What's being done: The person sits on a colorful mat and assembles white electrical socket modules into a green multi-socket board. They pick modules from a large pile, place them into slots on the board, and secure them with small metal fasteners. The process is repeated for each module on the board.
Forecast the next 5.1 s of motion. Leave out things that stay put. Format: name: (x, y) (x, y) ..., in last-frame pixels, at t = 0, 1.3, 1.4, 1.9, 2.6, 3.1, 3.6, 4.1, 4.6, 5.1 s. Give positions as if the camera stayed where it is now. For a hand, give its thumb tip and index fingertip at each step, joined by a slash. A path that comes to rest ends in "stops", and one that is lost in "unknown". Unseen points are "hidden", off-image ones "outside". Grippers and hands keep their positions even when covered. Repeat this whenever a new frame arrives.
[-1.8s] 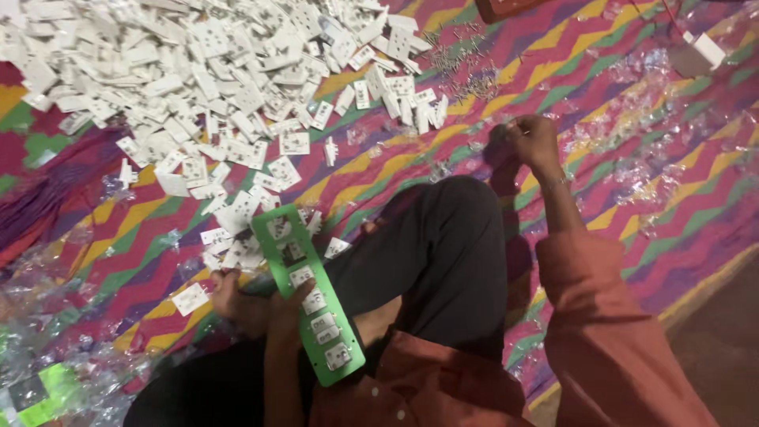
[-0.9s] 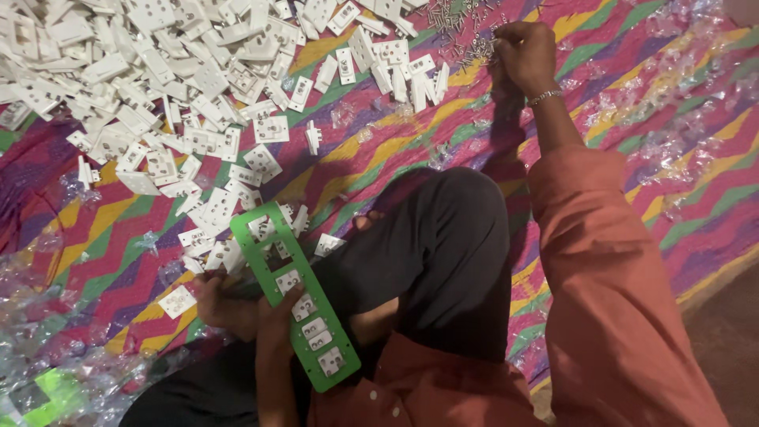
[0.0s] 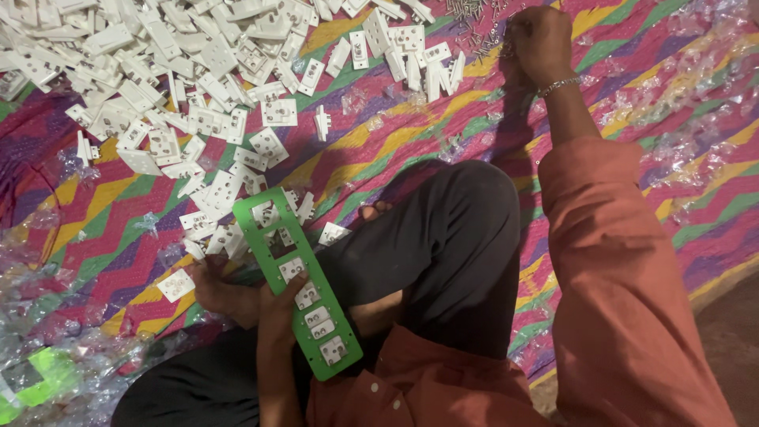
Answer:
green multi-socket board: (298, 283) (305, 284) (314, 281) (327, 254) (331, 232) (328, 234) (327, 236) (328, 237) (329, 239) (336, 239)
left hand: (303, 275)/(305, 269) (313, 277)/(312, 268) (316, 270)/(314, 261) (324, 242)/(330, 237) (332, 221)/(335, 214) (329, 225)/(332, 220) (328, 226)/(331, 223) (328, 227)/(332, 221) (329, 228)/(331, 217) (336, 229)/(337, 219)
right hand: (516, 25)/(513, 19) (489, 19)/(504, 22) (481, 28)/(493, 24) (445, 35)/(447, 26) (333, 214)/(334, 211) (328, 216)/(327, 214) (327, 216)/(327, 215) (327, 221)/(327, 216) (322, 229)/(314, 220) (332, 221)/(334, 214)

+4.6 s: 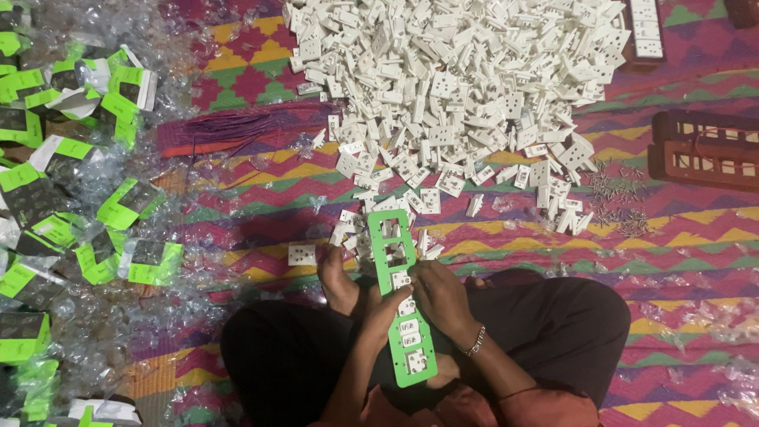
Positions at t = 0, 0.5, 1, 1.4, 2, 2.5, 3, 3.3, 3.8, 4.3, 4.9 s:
green multi-socket board: (402, 298) (407, 301) (405, 298) (404, 298) (405, 298) (403, 299) (399, 294) (399, 288) (402, 286) stops
right hand: (413, 283)/(412, 272) (419, 283)/(422, 279) (418, 286)/(415, 274) (414, 287)/(409, 270) (414, 280)/(412, 272) (411, 279)/(411, 272) (416, 282)/(414, 271) (418, 284)/(415, 271) (418, 284)/(417, 273) (421, 284)/(420, 263) (436, 286)/(426, 268)

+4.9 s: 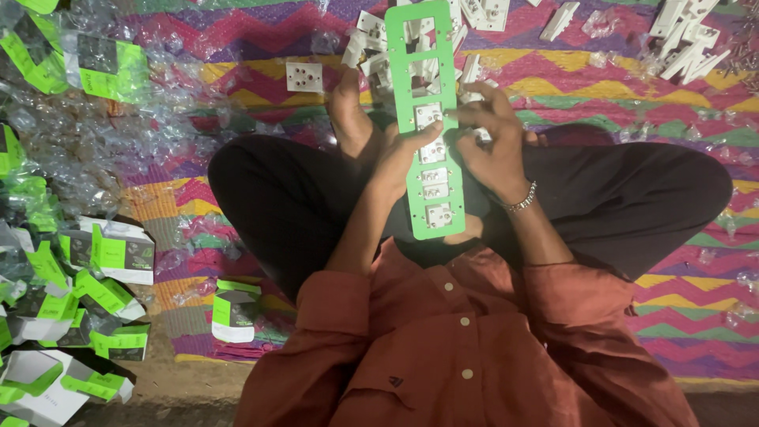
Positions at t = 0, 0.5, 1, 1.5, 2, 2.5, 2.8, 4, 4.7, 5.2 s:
green multi-socket board: (427, 123) (425, 123) (432, 129) (430, 124) (406, 139) (408, 139) (397, 135) stops
left hand: (437, 126)/(442, 122) (439, 131)/(443, 123) (443, 127)/(446, 120) (440, 127)/(443, 124) (415, 141)/(421, 133) (416, 134)/(416, 132) (404, 132)/(411, 126) (395, 138)/(400, 134) (395, 132)/(401, 127) (399, 133)/(404, 129)
right hand: (470, 135)/(462, 111) (465, 142)/(457, 117) (461, 144)/(453, 116) (456, 140)/(454, 117) (432, 135)/(435, 124) (431, 133)/(431, 121) (426, 126)/(425, 116) (416, 142)/(428, 141) (421, 125)/(421, 117) (423, 130)/(421, 119)

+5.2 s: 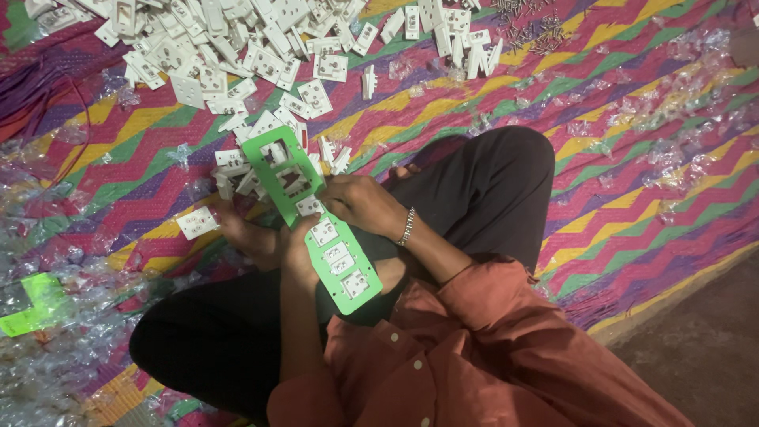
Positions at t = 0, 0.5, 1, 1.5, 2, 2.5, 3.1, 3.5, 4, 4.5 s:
green multi-socket board: (311, 219) (321, 219) (332, 217) (337, 210) (336, 213) (338, 213) (328, 210) stops
left hand: (315, 215)/(318, 209) (326, 212)/(328, 206) (329, 204)/(334, 199) (333, 196)/(337, 195) (331, 200)/(337, 193) (334, 199)/(337, 197) (323, 200)/(326, 188) stops
right hand: (327, 205)/(321, 198) (333, 204)/(330, 196) (335, 192)/(339, 189) (339, 196)/(334, 185) (336, 190)/(341, 186) (343, 194)/(336, 186) (329, 184)/(337, 193) (324, 189)/(328, 192) (321, 188)/(322, 191) (328, 169)/(327, 185)

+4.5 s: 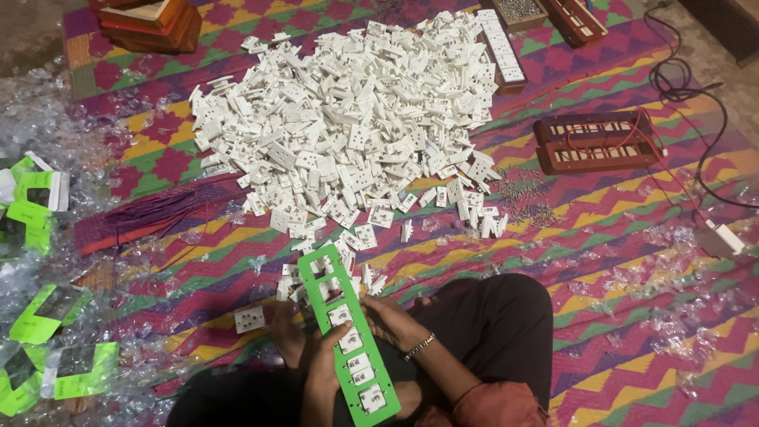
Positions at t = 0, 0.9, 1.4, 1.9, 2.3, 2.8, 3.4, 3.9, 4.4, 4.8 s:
green multi-socket board: (349, 334) (340, 338) (327, 338) (311, 360) (312, 360) (318, 355) (336, 342) (358, 321) (368, 317) (366, 316)
left hand: (346, 326)/(350, 315) (338, 322)/(337, 312) (332, 335)/(333, 326) (321, 349)/(317, 341) (324, 355)/(279, 324) (327, 349)/(265, 316) (343, 339)/(343, 329) (363, 330)/(368, 318) (373, 328)/(375, 317) (371, 325)/(372, 313)
right hand: (361, 297)/(357, 311) (376, 290)/(373, 296) (469, 231)/(463, 243) (545, 228)/(553, 233) (521, 206)/(527, 203) (520, 205)/(519, 203) (528, 182)/(529, 176) (385, 296)/(382, 289) (382, 310)/(373, 308) (383, 306)/(369, 309)

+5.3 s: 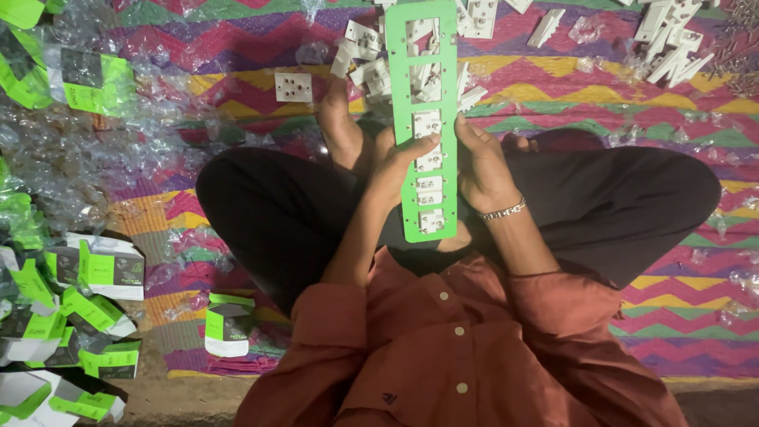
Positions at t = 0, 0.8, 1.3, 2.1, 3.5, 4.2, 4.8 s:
green multi-socket board: (426, 126) (423, 122) (424, 124) (374, 133) (410, 133) (438, 127) (434, 134)
left hand: (435, 136)/(438, 124) (431, 139)/(432, 128) (431, 142)/(433, 128) (387, 141)/(359, 110) (421, 148)/(425, 143) (445, 140)/(449, 130) (443, 142)/(447, 133)
right hand: (461, 118)/(439, 117) (457, 116)/(430, 115) (454, 121)/(434, 123) (700, 75)/(701, 72) unknown

